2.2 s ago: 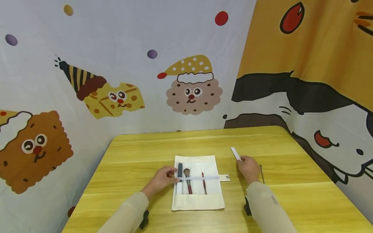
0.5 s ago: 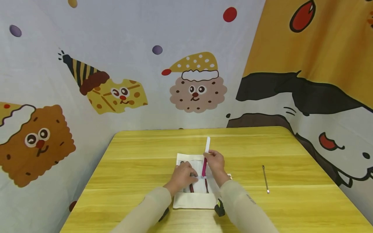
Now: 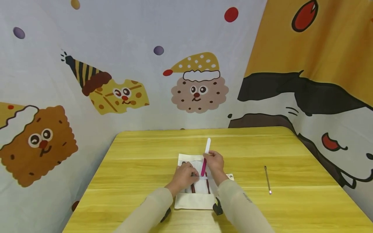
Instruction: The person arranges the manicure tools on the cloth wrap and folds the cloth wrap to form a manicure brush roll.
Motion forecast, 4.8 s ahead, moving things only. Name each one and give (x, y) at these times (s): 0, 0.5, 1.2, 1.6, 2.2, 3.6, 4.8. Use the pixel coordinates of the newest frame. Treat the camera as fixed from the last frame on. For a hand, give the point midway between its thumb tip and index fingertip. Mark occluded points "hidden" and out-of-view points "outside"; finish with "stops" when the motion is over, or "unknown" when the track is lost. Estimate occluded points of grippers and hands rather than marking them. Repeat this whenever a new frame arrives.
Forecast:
pink and white nail file: (206, 157) (204, 159) (202, 159) (203, 162) (200, 166) (201, 174) (201, 190)
left hand: (199, 180) (199, 178) (199, 179) (199, 178) (199, 178) (199, 178) (210, 176)
right hand: (206, 154) (205, 157) (204, 157) (204, 160) (203, 156) (203, 160) (222, 157)

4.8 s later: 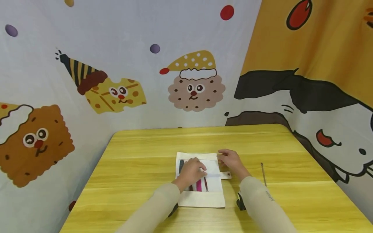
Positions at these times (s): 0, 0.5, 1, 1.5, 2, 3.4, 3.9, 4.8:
metal cuticle pusher: (264, 175) (264, 175) (264, 175) (264, 175) (264, 177) (263, 174) (255, 167) (219, 159)
right hand: (219, 154) (244, 154) (266, 164) (267, 171) (266, 170) (262, 167) (256, 160) (223, 150)

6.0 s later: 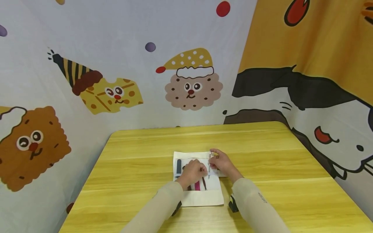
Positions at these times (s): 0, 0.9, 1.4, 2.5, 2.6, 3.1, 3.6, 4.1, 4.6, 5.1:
white cloth wrap: (197, 179) (197, 179) (197, 179) (197, 179) (195, 179) (193, 179) (189, 182) (189, 182) (188, 181) (189, 175)
pink and white nail file: (197, 186) (197, 186) (197, 186) (197, 186) (197, 186) (192, 176) (189, 177) (190, 177) (190, 176) (191, 171)
metal cuticle pusher: (209, 164) (209, 173) (210, 178) (209, 178) (209, 178) (206, 175) (201, 170) (201, 170) (199, 169) (193, 161)
left hand: (208, 175) (207, 174) (207, 175) (183, 150) (181, 151) (174, 156) (163, 171) (171, 162) (170, 165) (165, 176)
right hand: (211, 156) (210, 163) (210, 169) (226, 166) (225, 168) (221, 160) (212, 153) (224, 169) (222, 172) (215, 151)

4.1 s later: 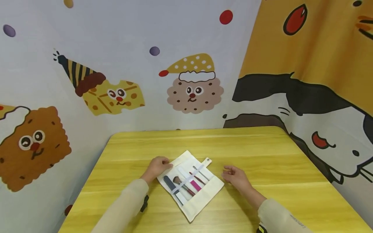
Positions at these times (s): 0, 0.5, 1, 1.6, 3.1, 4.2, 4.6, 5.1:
white cloth wrap: (189, 184) (189, 184) (190, 177) (189, 177) (188, 167) (188, 164) (190, 173) (192, 172)
metal cuticle pusher: (201, 173) (200, 172) (194, 164) (191, 163) (191, 160) (192, 160) hidden hidden
left hand: (171, 165) (170, 167) (165, 179) (167, 174) (164, 174) (173, 172) (173, 171) (180, 169)
right hand: (224, 173) (222, 175) (216, 155) (215, 163) (211, 163) (206, 168) (209, 164) (210, 161)

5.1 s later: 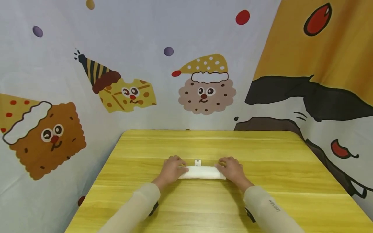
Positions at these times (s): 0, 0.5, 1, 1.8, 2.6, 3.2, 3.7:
left hand: (188, 169) (193, 172) (193, 171) (196, 169) stops
right hand: (219, 163) (206, 160) (201, 161) (200, 162) (199, 163) (198, 165) (197, 167)

